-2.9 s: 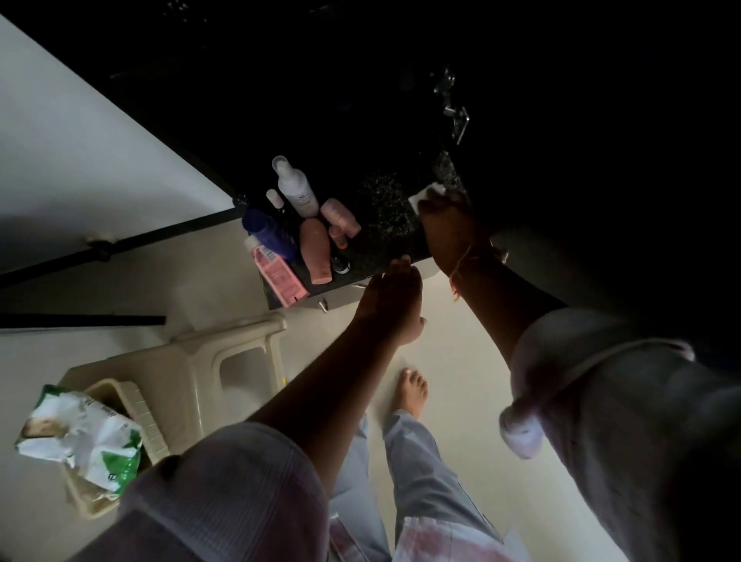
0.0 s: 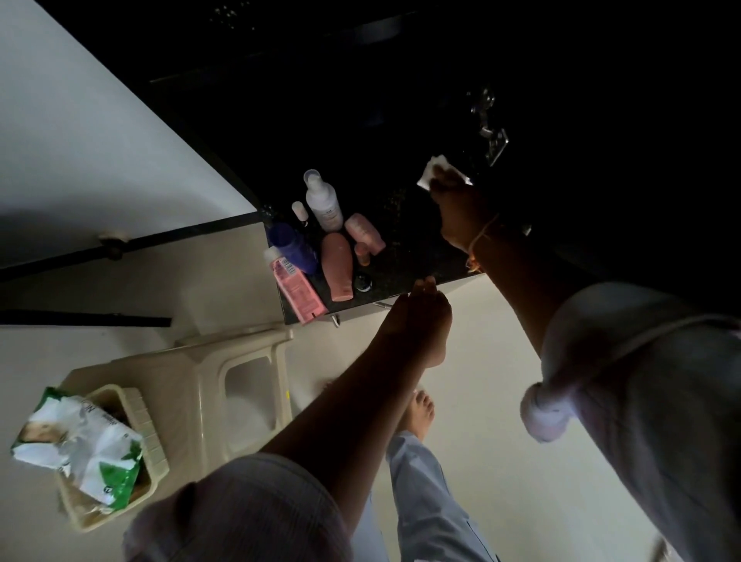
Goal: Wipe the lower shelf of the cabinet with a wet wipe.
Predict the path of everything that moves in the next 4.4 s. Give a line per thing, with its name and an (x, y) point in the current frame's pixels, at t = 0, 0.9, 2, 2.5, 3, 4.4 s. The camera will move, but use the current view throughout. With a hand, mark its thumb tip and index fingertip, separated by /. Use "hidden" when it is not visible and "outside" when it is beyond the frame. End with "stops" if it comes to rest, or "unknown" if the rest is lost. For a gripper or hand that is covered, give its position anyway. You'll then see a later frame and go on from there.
white wet wipe: (439, 173) (419, 246) hidden (406, 217) (446, 268) (394, 258)
left hand: (434, 334)/(432, 282) (432, 329)/(433, 284) (429, 333)/(431, 284) (431, 336)/(429, 288) (414, 378)/(409, 329) (416, 348)/(399, 302)
right hand: (443, 200)/(434, 169) (429, 263)/(433, 243) unknown

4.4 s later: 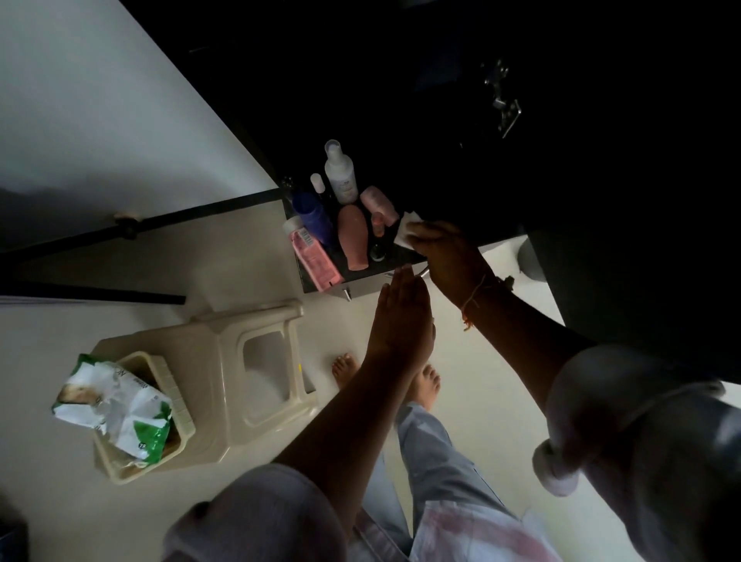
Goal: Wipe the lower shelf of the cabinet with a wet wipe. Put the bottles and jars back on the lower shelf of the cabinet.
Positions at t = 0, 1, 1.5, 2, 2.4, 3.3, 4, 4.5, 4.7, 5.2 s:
white wet wipe: (408, 229) (413, 244) (496, 222) (476, 243) (449, 228) (422, 216) (352, 326) (83, 433) (97, 431) (103, 435)
left hand: (428, 314)/(412, 271) (426, 310)/(415, 264) (427, 311)/(414, 267) (419, 321)/(408, 278) (435, 297)/(427, 253) (429, 302)/(423, 249) (356, 330)/(359, 323) (92, 439)/(105, 441) (110, 440)/(104, 443) (105, 412)/(73, 436)
right hand: (415, 253)/(410, 237) (428, 269)/(417, 262) (487, 246)/(487, 237) (491, 265)/(482, 247) (463, 253)/(452, 240) (439, 232)/(431, 222) (354, 344)/(357, 325) (148, 409)/(147, 379) (150, 408)/(147, 385) (161, 382)/(160, 355)

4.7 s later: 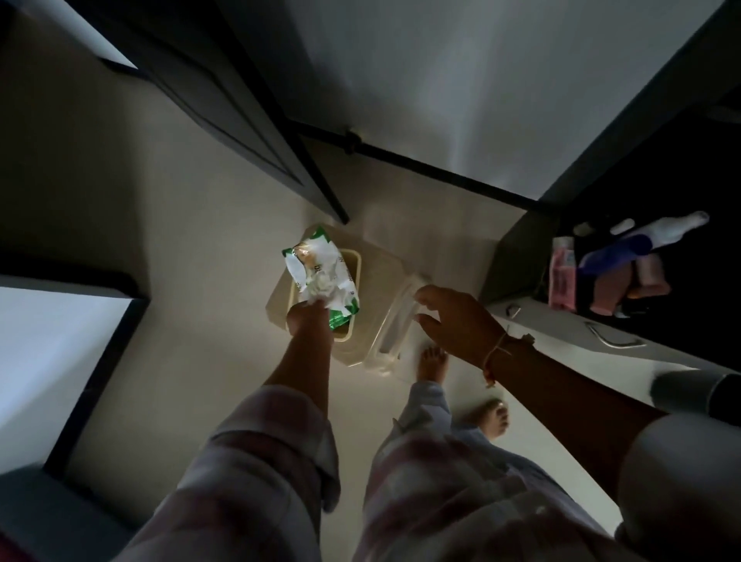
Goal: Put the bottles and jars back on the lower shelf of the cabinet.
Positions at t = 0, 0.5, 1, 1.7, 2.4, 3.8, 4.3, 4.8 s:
white bottle: (669, 229) (669, 229) (669, 229) (657, 235) outside outside outside outside
blue bottle: (615, 255) (615, 255) (615, 255) (628, 249) outside hidden outside outside
left hand: (323, 303)/(308, 301) (348, 286)/(314, 285) (577, 268)/(573, 276) (652, 260)/(655, 232) outside outside outside (656, 288)/(650, 257)
right hand: (418, 312)/(415, 293) (442, 302)/(442, 280) (653, 285)/(642, 300) (697, 229)/(693, 212) outside outside outside (713, 296)/(722, 283)

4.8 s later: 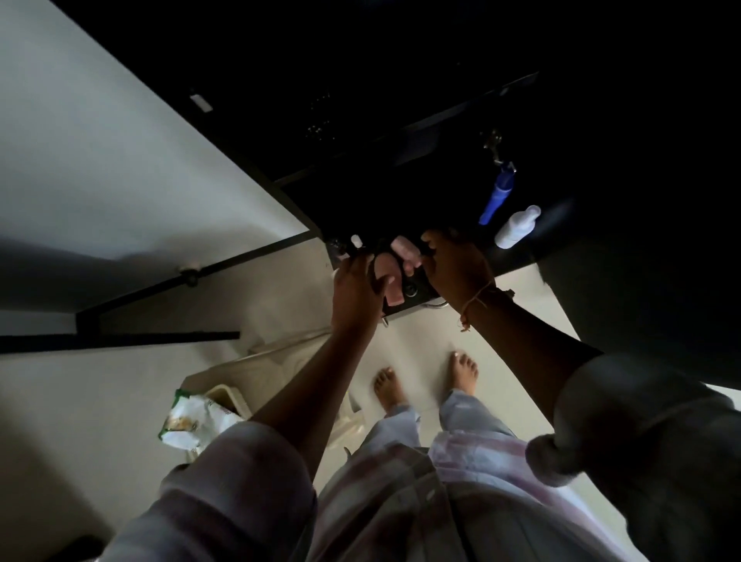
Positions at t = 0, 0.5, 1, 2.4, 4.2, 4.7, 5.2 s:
curvy pink bottle: (389, 278) (389, 277) (387, 271) (467, 229) hidden (455, 213) (455, 213)
small black bottle: (411, 289) (411, 289) hidden (490, 256) stops
left hand: (389, 278)/(372, 258) (409, 299)/(381, 291) (402, 290)/(386, 292) (468, 225)/(472, 223) unknown
right hand: (422, 258)/(425, 242) (407, 267)/(409, 246) (404, 278)/(403, 272) (495, 255)/(491, 255) (455, 281)/(458, 262) (429, 260)/(426, 244) (407, 264)/(413, 269)

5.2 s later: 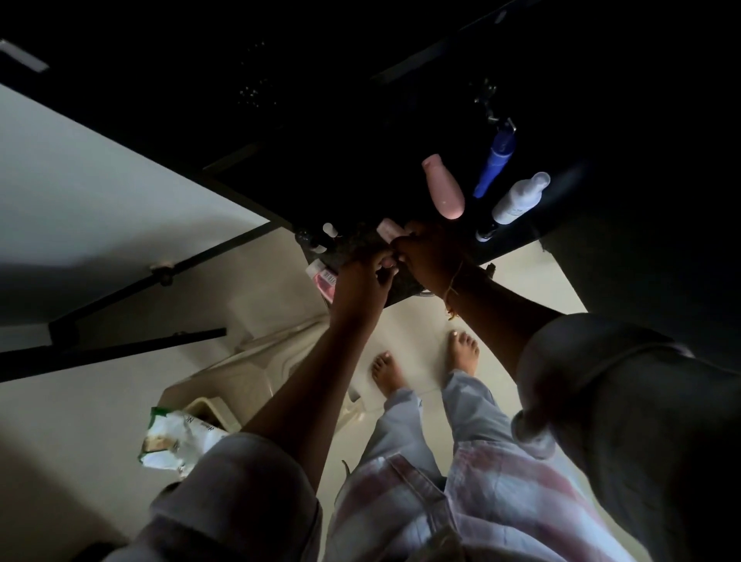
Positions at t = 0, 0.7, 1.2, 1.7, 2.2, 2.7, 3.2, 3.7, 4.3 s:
short pale pink bottle: (391, 232) (464, 231) stops
clear pink bottle with white cap: (323, 280) (323, 280) (323, 280) (323, 280) (323, 280) (323, 280) (323, 280) (323, 280) (335, 292)
small bottle with orange cap: (388, 263) (419, 240) (442, 224) stops
nail polish with white cap: (330, 231) (330, 231) (330, 231) (330, 231) (329, 235) (425, 256) (454, 243) stops
small glass bottle with black cap: (309, 241) (309, 241) (309, 241) (309, 241) (307, 239) (386, 201) (421, 190) (419, 189) (422, 196)
left hand: (393, 268)/(393, 259) (436, 229)/(433, 222) (446, 227)/(443, 219) (340, 261)/(319, 250) (315, 240)/(303, 225) (395, 196)/(386, 176) (430, 190)/(426, 164) (425, 206)/(411, 164) (340, 290)/(324, 304)
right hand: (391, 253)/(399, 257) (468, 260)/(457, 243) (455, 253)/(453, 226) (391, 267)/(391, 250) (332, 237)/(319, 225) (421, 259)/(424, 248) (451, 250)/(456, 236) (445, 252)/(455, 223) (401, 299)/(404, 301)

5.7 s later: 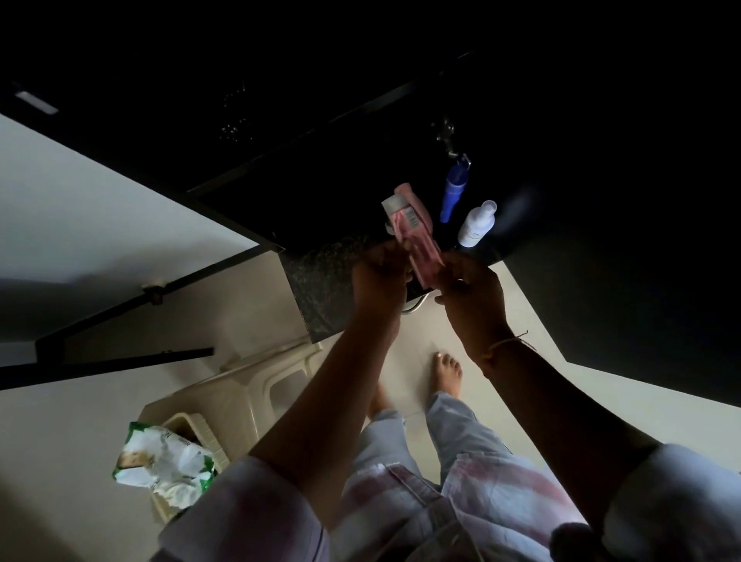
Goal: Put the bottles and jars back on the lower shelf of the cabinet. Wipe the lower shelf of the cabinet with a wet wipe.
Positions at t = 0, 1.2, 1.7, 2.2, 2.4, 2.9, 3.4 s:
white wet wipe: (177, 492) (177, 492) (177, 492) (177, 492) (177, 492) (177, 492) (160, 492)
clear pink bottle with white cap: (415, 240) hidden hidden (430, 223) (430, 223) (430, 223) hidden

